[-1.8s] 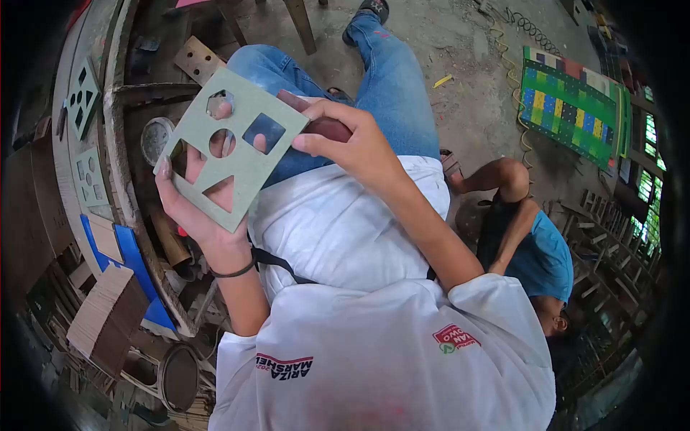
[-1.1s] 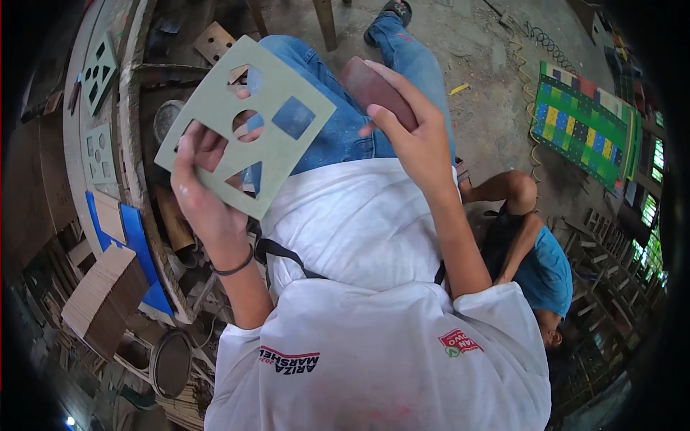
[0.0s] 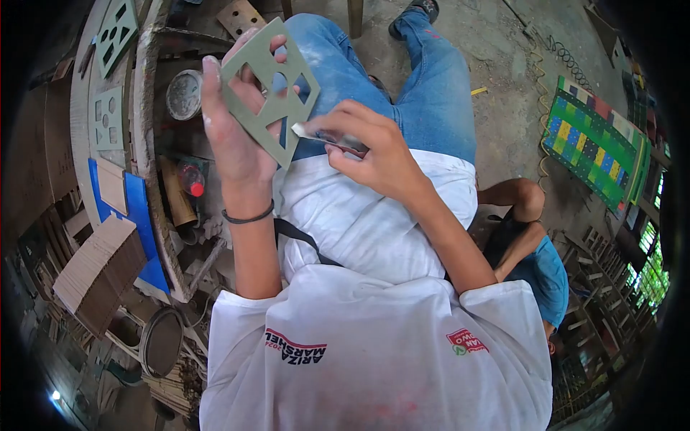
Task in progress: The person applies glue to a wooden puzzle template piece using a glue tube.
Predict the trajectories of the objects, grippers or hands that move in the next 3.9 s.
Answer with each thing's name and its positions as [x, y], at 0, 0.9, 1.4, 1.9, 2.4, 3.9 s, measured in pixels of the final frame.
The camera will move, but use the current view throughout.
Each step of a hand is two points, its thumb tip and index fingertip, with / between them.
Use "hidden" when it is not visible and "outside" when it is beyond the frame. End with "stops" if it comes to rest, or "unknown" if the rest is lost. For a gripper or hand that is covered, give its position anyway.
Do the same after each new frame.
green wooden panel with shape cutouts: [275, 88] [278, 75] [281, 72] [277, 75] [273, 89] [292, 93]
folded sandpaper with blue-printed backing: [332, 140] [303, 111] [310, 103] [305, 104] [306, 155] [319, 154]
left hand: [198, 64]/[253, 34] [240, 12]/[275, 24] [244, 6]/[279, 23] [229, 16]/[272, 26] [203, 50]/[260, 39] [222, 65]/[270, 44]
right hand: [336, 152]/[309, 122] [307, 135]/[273, 118] [308, 125]/[280, 103] [306, 126]/[278, 108] [297, 159]/[274, 137] [305, 159]/[289, 139]

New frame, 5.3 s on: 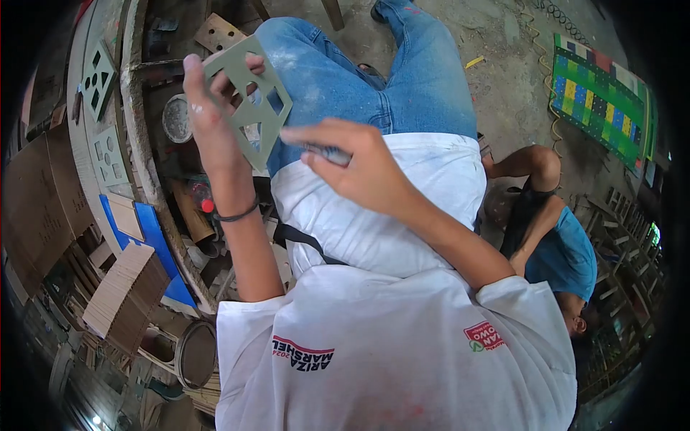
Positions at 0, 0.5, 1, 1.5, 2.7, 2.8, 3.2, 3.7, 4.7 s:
green wooden panel with shape cutouts: [252, 96] [292, 134] [303, 108] [267, 133] [273, 129] stops
folded sandpaper with blue-printed backing: [321, 151] [305, 109] [344, 68] [314, 112] [307, 108] [290, 133] [290, 132] [297, 121] [294, 119]
left hand: [178, 68]/[227, 52] [274, 33]/[312, 64] [257, 96]/[290, 83] [228, 102]/[261, 113] [237, 92]/[266, 126] [235, 93]/[267, 124] [238, 93]/[265, 117] [242, 95]/[270, 124] [237, 97]/[267, 112]
right hand: [310, 158]/[290, 136] [291, 130]/[295, 54] [320, 83]/[340, 40] [305, 119]/[287, 97] [306, 113]/[288, 92] [293, 136]/[268, 118] [299, 127]/[278, 108] [303, 118]/[281, 102] [298, 126]/[277, 108]

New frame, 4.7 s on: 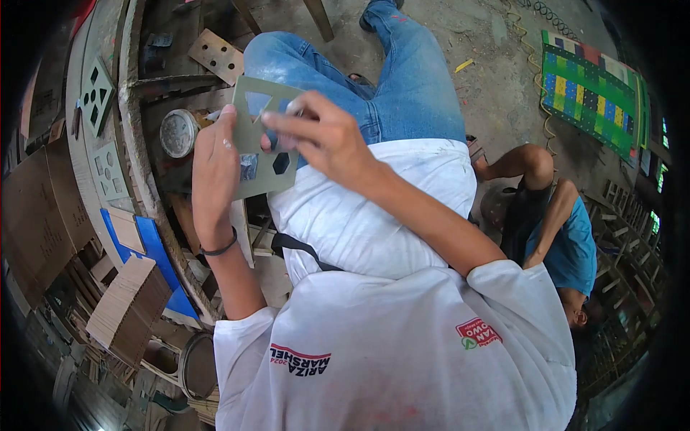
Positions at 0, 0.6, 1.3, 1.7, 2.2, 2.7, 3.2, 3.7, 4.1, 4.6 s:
green wooden panel with shape cutouts: [266, 138] [266, 139] [264, 138] [266, 139] [267, 138] [267, 137] [267, 134] [261, 123] [259, 136] [270, 135]
folded sandpaper with blue-printed backing: [287, 131] [295, 115] [279, 141] [281, 132] [281, 142] [294, 117] [286, 129] [365, 69] [311, 148] [292, 173]
left hand: [232, 113]/[260, 126] [218, 108]/[253, 130] [230, 126]/[236, 107] [234, 115]/[251, 116] [233, 111]/[254, 122] [230, 108]/[251, 124] [232, 103]/[260, 129] [240, 143]/[243, 129] [256, 154]/[244, 110] [223, 137]/[249, 106]
right hand: [291, 139]/[270, 122] [301, 121]/[272, 105] [292, 136]/[266, 123] [284, 140]/[260, 120] [287, 139]/[267, 121] [297, 128]/[269, 112] [290, 136]/[266, 119] [343, 108]/[322, 42] [304, 180]/[280, 141] [288, 194]/[266, 167]

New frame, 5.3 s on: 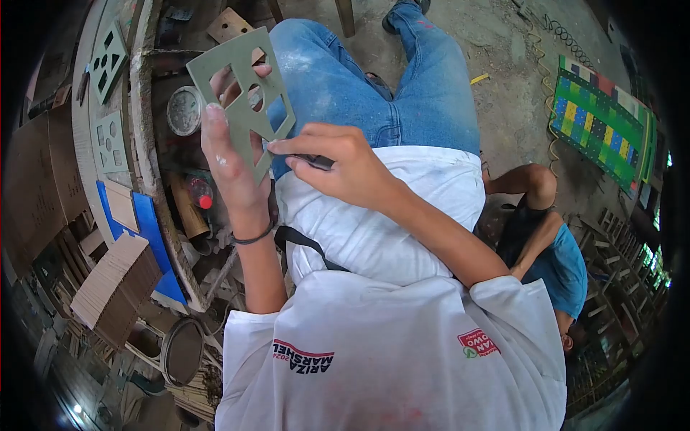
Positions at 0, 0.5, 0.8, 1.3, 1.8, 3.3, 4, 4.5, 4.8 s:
green wooden panel with shape cutouts: [252, 99] [256, 95] [259, 95] [261, 93] [264, 89] [262, 84] [302, 60] [263, 121] [269, 117]
folded sandpaper with blue-printed backing: [302, 157] [300, 150] [313, 134] [309, 149] [305, 148] [294, 152] [307, 108] [278, 140] [271, 164]
left hand: [204, 107]/[229, 63] [212, 96]/[235, 63] [217, 92]/[241, 62] [221, 87]/[239, 59] [226, 80]/[246, 55] [225, 73]/[246, 53] [251, 98]/[288, 57] [203, 98]/[259, 83] [221, 86]/[258, 86]
right hand: [298, 162]/[274, 148] [291, 157]/[271, 144] [304, 147]/[289, 125] [300, 152]/[283, 136] [294, 157]/[274, 139] [287, 153]/[267, 138] [302, 111]/[285, 95] [273, 149]/[252, 125] [266, 164]/[243, 147]

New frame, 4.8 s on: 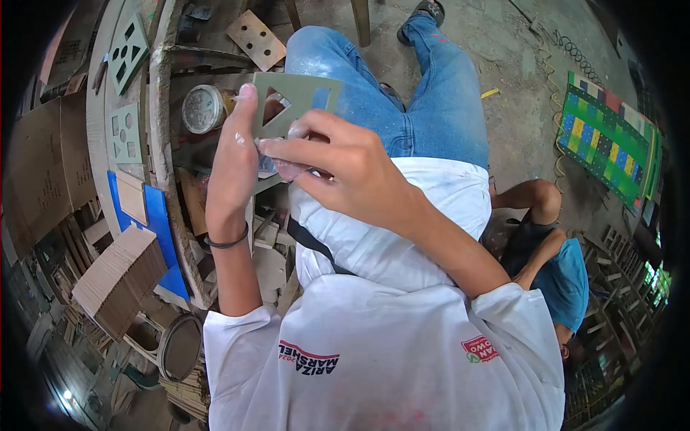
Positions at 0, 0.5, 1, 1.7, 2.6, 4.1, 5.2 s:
green wooden panel with shape cutouts: [291, 121] [294, 118] [299, 126] [305, 126] [309, 124] [308, 120] [282, 135]
folded sandpaper with blue-printed backing: [293, 166] [302, 143] [308, 126] [315, 119] [320, 118] [318, 113] [327, 141]
left hand: [249, 86]/[281, 90] [250, 82]/[277, 88] [249, 85]/[293, 99] [258, 80]/[303, 96] [273, 76]/[310, 102] [269, 66]/[303, 94] [268, 89]/[277, 116]
right hand: [288, 166]/[268, 147] [294, 150]/[280, 128] [307, 136]/[294, 116] [322, 122]/[300, 105] [333, 127]/[305, 112] [328, 123]/[302, 106] [322, 141]/[306, 127]

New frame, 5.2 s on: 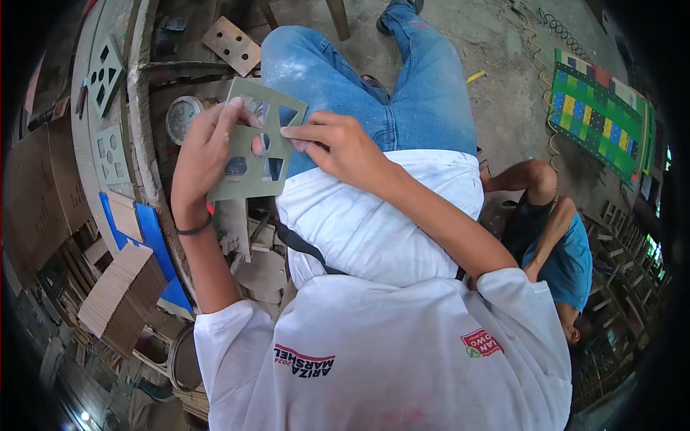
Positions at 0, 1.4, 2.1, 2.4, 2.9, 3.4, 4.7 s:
green wooden panel with shape cutouts: [259, 143] [262, 141] [262, 140] [262, 140] [263, 141] [265, 143] [263, 112]
folded sandpaper with blue-printed backing: [305, 143] [310, 127] [306, 137] [309, 141] [311, 127] [305, 126] [368, 124]
left hand: [239, 99]/[252, 124] [244, 94]/[251, 123] [242, 95]/[250, 123] [243, 95]/[254, 124] [244, 95]/[254, 125] [249, 99]/[256, 126] [213, 111]/[242, 111]
right hand: [301, 144]/[283, 132] [315, 131]/[298, 119] [317, 137]/[295, 128] [316, 142]/[295, 132] [317, 130]/[302, 121] [314, 130]/[299, 122] [349, 131]/[337, 113]

